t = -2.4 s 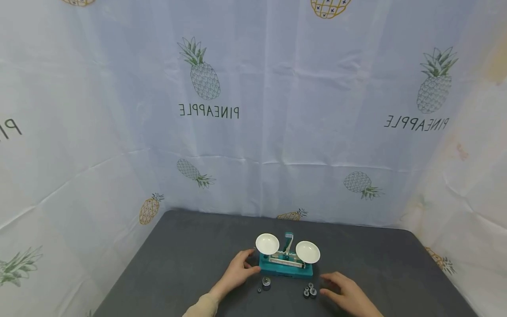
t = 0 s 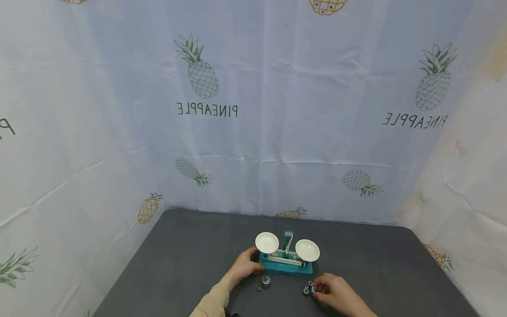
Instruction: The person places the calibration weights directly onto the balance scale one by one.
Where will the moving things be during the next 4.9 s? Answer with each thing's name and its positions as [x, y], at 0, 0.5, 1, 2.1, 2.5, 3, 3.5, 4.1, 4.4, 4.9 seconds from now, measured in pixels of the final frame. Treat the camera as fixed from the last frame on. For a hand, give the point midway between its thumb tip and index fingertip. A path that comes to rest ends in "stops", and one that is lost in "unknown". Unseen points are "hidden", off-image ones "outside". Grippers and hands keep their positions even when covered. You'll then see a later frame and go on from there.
silver calibration weight: [314, 290] [314, 274] [314, 258] [304, 249] stops
right hand: [314, 297] [316, 281] [315, 264] [306, 251] [303, 250] [304, 250] [309, 248] [316, 262] [316, 272] [315, 284]

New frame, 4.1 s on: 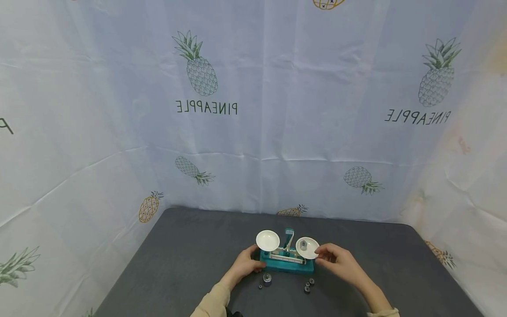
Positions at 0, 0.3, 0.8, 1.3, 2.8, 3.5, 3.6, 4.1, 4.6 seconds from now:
silver calibration weight: [312, 282] [312, 282] [312, 282] [312, 281] [313, 279] [316, 270] [316, 268] [317, 256] [314, 248]
right hand: [317, 260] [317, 271] [316, 282] [313, 287] [314, 285] [318, 276] [318, 274] [319, 262] [316, 252]

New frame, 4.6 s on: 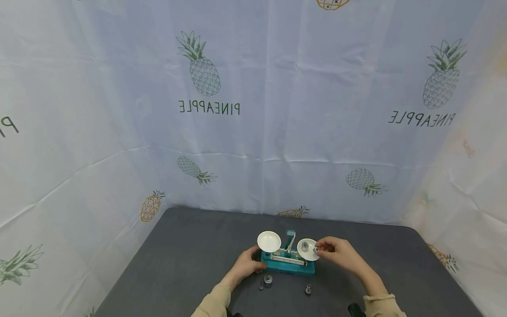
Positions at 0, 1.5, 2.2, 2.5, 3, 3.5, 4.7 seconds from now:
right hand: [317, 254] [312, 249] [311, 249] [313, 248] [316, 250] [318, 258] [310, 286]

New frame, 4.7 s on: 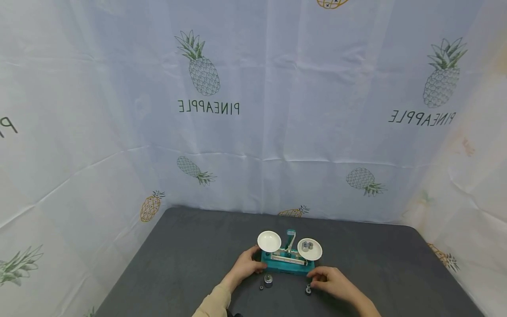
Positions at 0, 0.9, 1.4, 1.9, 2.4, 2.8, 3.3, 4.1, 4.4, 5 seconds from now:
small silver calibration weight: [309, 285] [308, 285] [309, 284] [311, 282] [314, 268] [314, 255] [313, 250] stops
right hand: [310, 286] [310, 291] [311, 290] [313, 287] [316, 273] [316, 260] [314, 253] stops

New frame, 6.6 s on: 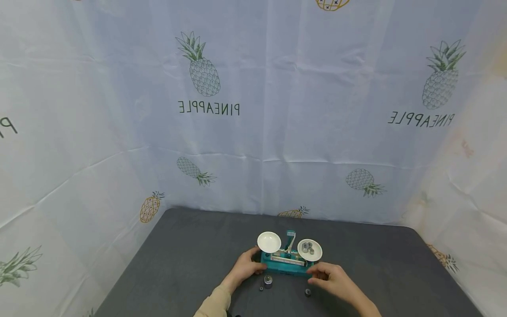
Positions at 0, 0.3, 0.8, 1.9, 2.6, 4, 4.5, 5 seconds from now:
silver calibration weight: [307, 292] [307, 292] [308, 292] [308, 293] [308, 284] [310, 253] stops
right hand: [310, 282] [309, 290] [309, 296] [308, 298] [309, 289] [312, 257] stops

